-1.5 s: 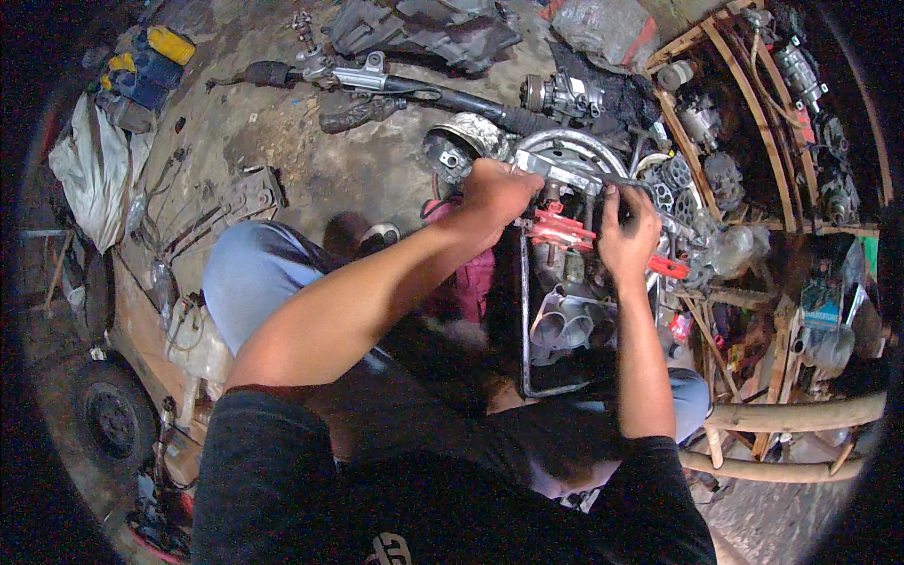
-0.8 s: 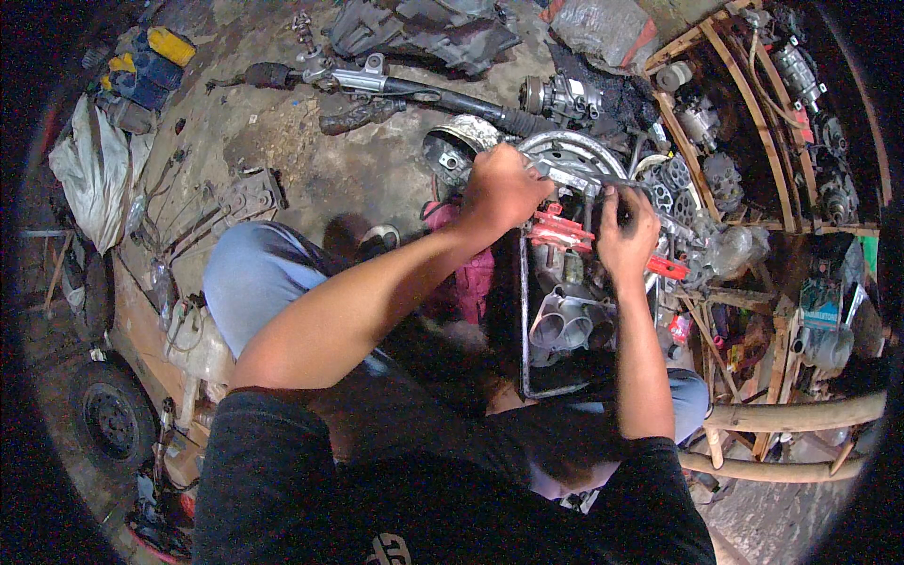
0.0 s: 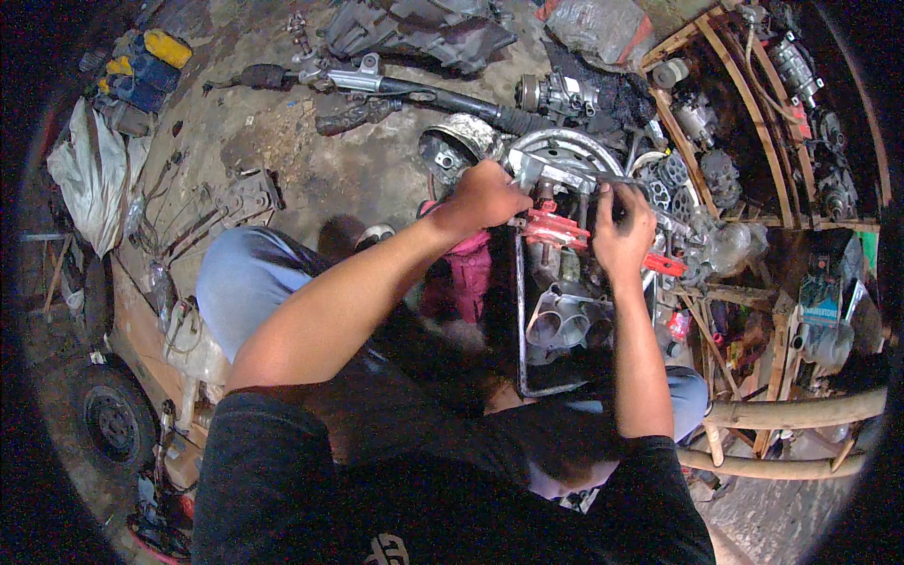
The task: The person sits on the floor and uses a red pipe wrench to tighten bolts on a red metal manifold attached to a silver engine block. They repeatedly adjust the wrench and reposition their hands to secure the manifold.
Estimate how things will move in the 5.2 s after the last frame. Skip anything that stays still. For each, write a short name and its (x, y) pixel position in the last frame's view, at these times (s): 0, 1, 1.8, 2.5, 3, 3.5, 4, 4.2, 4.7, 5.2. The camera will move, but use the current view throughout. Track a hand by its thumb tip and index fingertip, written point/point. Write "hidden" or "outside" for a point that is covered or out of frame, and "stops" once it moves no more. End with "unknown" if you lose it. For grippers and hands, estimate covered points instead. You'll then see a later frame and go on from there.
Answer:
silver intake manifold with red fuel rail: (579, 237) (579, 237) (580, 238) (577, 241) (583, 243) (633, 256) stops
left hand: (527, 205)/(509, 205) (507, 187)/(516, 179) (520, 185)/(519, 182) (534, 127)/(527, 126) (569, 163)/(559, 160) (522, 179)/(532, 156) (520, 177)/(530, 154) (520, 177)/(531, 154) (521, 175)/(534, 153) (513, 170)/(507, 158)
right hand: (605, 187)/(612, 183) (605, 186)/(612, 184) (604, 187)/(610, 184) (600, 182)/(603, 177) (584, 178)/(587, 171) (570, 193)/(577, 189) (568, 208)/(573, 192) (562, 211)/(566, 196) (564, 212)/(568, 190) (563, 198)/(568, 190)

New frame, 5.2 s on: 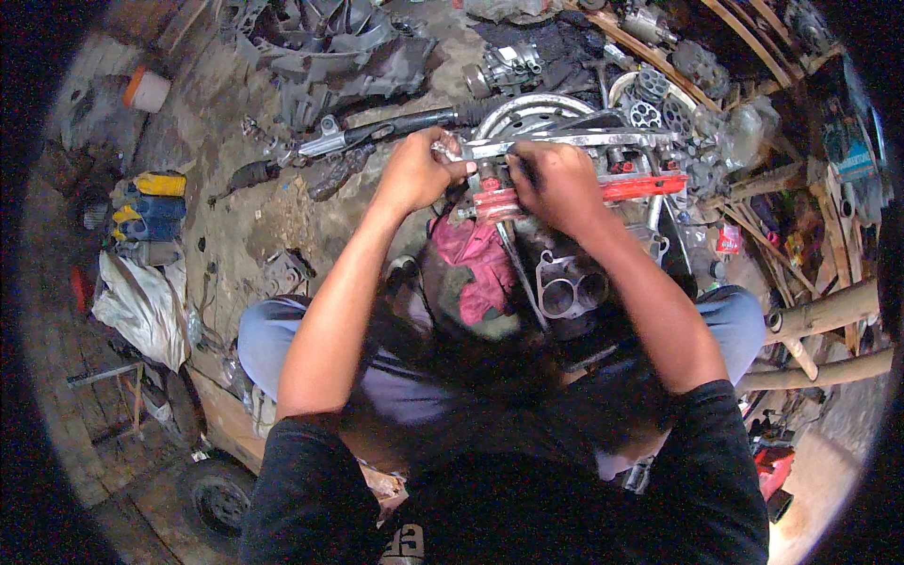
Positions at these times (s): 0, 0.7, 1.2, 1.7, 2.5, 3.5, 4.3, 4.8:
silver intake manifold with red fuel rail: (610, 189) (565, 207) (601, 192) (605, 191) (543, 211) (568, 196) stops
left hand: (464, 164)/(457, 155) (470, 165)/(473, 180) (472, 169)/(464, 176) (472, 169)/(462, 176) (471, 168)/(459, 173) (470, 127)/(481, 137) (465, 131)/(478, 135) (466, 133)/(479, 134)
right hand: (516, 167)/(519, 157) (528, 126)/(532, 119) (516, 173)/(514, 164) (516, 173)/(517, 164) (526, 153)/(530, 145) (538, 232)/(538, 212) (532, 225)/(537, 220) (537, 238)/(535, 234)

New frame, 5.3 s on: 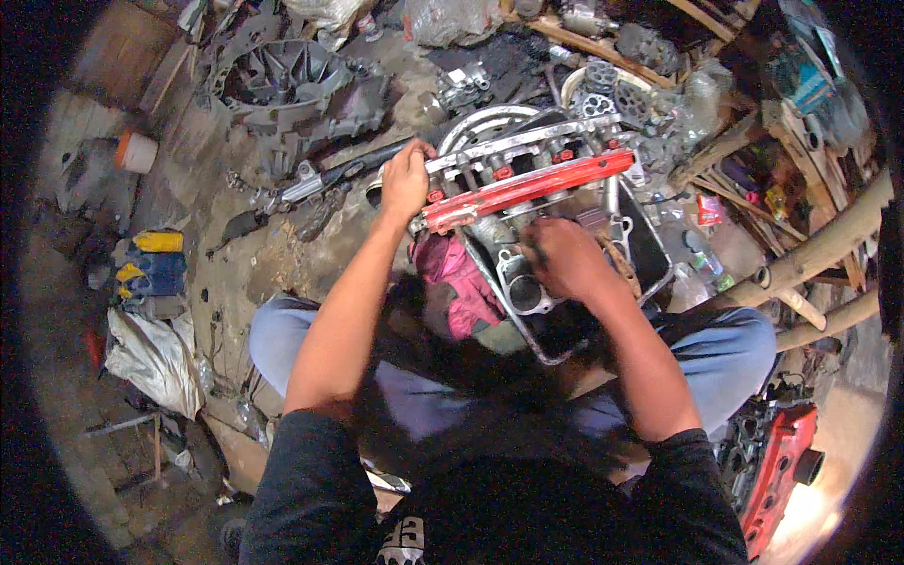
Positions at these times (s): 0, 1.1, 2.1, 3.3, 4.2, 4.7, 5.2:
wooden-handled paintbrush: (613, 250) (590, 232) (573, 220) (609, 175) (556, 181) (593, 166) (558, 174)
left hand: (416, 150)/(427, 152) (520, 235)/(518, 223) (467, 177)/(462, 167) (428, 160)/(420, 151) (425, 155)/(419, 147) (416, 159)/(408, 152) (424, 159)/(414, 151)
right hand: (531, 256)/(531, 242) (599, 273)/(604, 244) (557, 210)/(564, 207) (610, 164)/(614, 173) (558, 190)/(542, 168) (592, 175)/(590, 155) (543, 175)/(544, 159)

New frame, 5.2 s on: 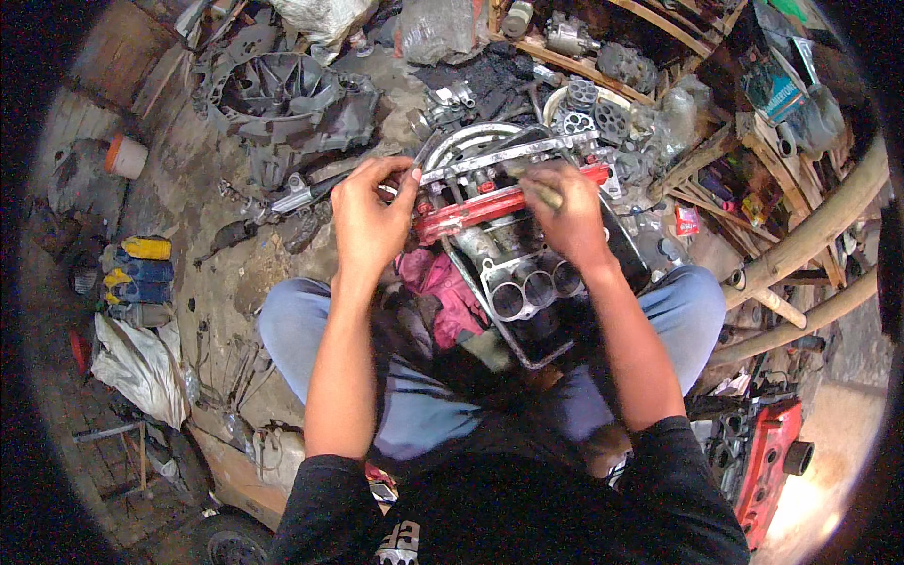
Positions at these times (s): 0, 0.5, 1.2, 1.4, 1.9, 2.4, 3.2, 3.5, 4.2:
wooden-handled paintbrush: (540, 188) (574, 161) (561, 167) (561, 172) (589, 163) (569, 164) (543, 196) (607, 211) (574, 222)
right hand: (526, 189)/(527, 174) (573, 165)/(573, 157) (563, 176)/(561, 168) (565, 176)/(566, 164) (593, 165)/(594, 160) (568, 167)/(568, 157) (555, 195)/(549, 186) (610, 214)/(601, 206) (570, 227)/(570, 218)

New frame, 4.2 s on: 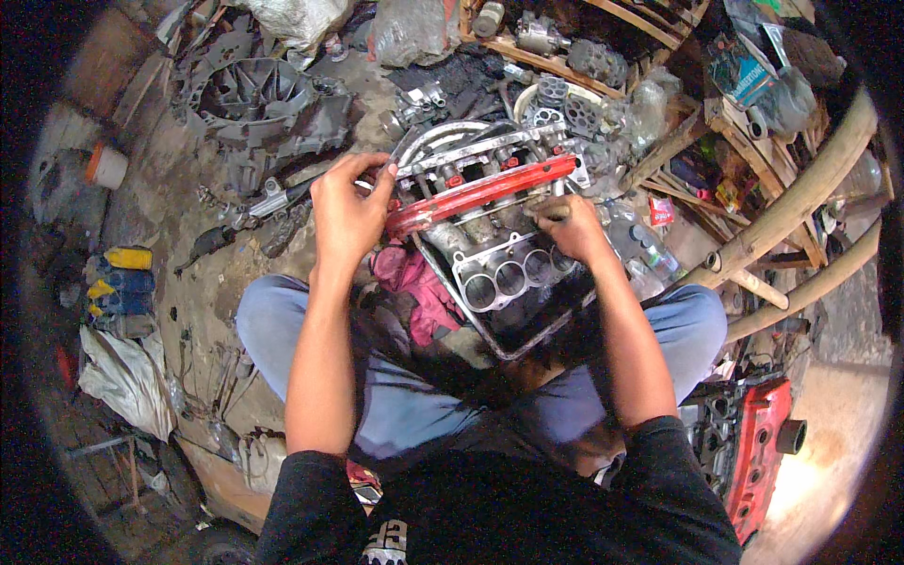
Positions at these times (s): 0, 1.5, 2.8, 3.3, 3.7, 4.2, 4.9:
wooden-handled paintbrush: (544, 213) (426, 200) (470, 226) (443, 231) (457, 227) (442, 234) (434, 244)
thin metal scraper blade: (400, 147) (322, 150) (354, 155) (354, 161) (340, 165) (347, 160) (337, 169)
left hand: (390, 167)/(383, 158) (316, 165)/(309, 160) (352, 176)/(342, 170) (348, 182)/(340, 175) (335, 185)/(328, 180) (340, 181)/(334, 175) (335, 191)/(328, 185)
right hand: (540, 219)/(539, 210) (429, 214)/(424, 199) (494, 252)/(494, 233) (467, 249)/(469, 230) (462, 250)/(469, 235) (461, 254)/(466, 239) (458, 260)/(464, 246)

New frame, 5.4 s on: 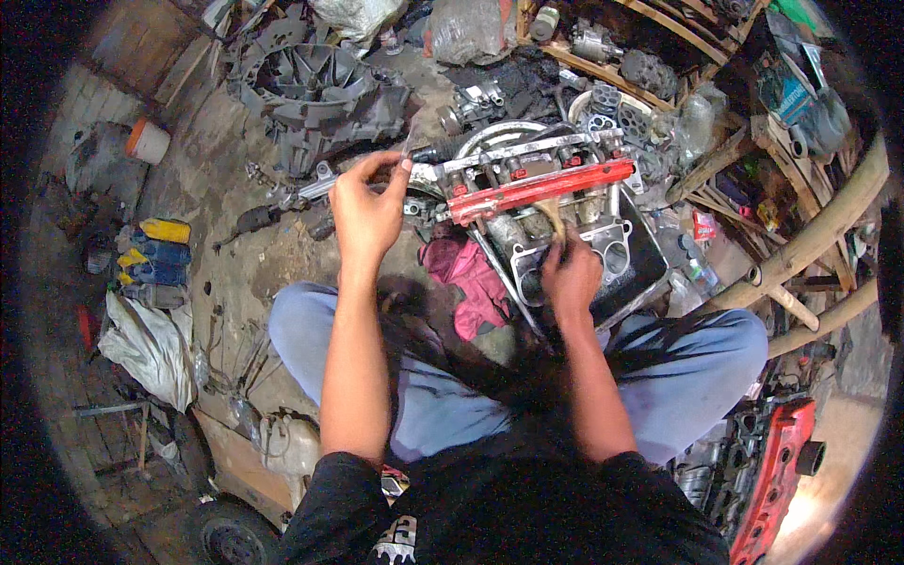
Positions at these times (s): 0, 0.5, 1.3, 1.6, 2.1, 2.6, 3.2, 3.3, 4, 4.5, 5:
wooden-handled paintbrush: (551, 215) (498, 249) (534, 213) (536, 213) (544, 207) (616, 221) (590, 219) (561, 224) (578, 229) (583, 230) (567, 213)
thin metal scraper blade: (410, 143) (434, 139) (421, 140) (432, 139) (439, 144) (436, 148) (434, 147) (436, 144) (467, 161) (465, 136) (453, 135)
left hand: (406, 161)/(397, 156) (428, 155)/(420, 150) (417, 157)/(409, 156) (426, 157)/(418, 154) (433, 164)/(424, 160) (428, 166)/(419, 160) (428, 164)/(420, 158) (431, 163)/(423, 157) (455, 175)/(449, 168) (457, 149)/(450, 146) (444, 148)/(437, 148)
right hand: (554, 242)/(562, 231) (528, 267)/(530, 253) (552, 241)/(557, 231) (549, 241)/(557, 224) (554, 227)/(563, 212) (629, 240)/(640, 215) (590, 217)/(595, 211) (568, 223)/(574, 218) (587, 229)/(580, 225) (603, 247)/(595, 242) (577, 235)/(584, 228)

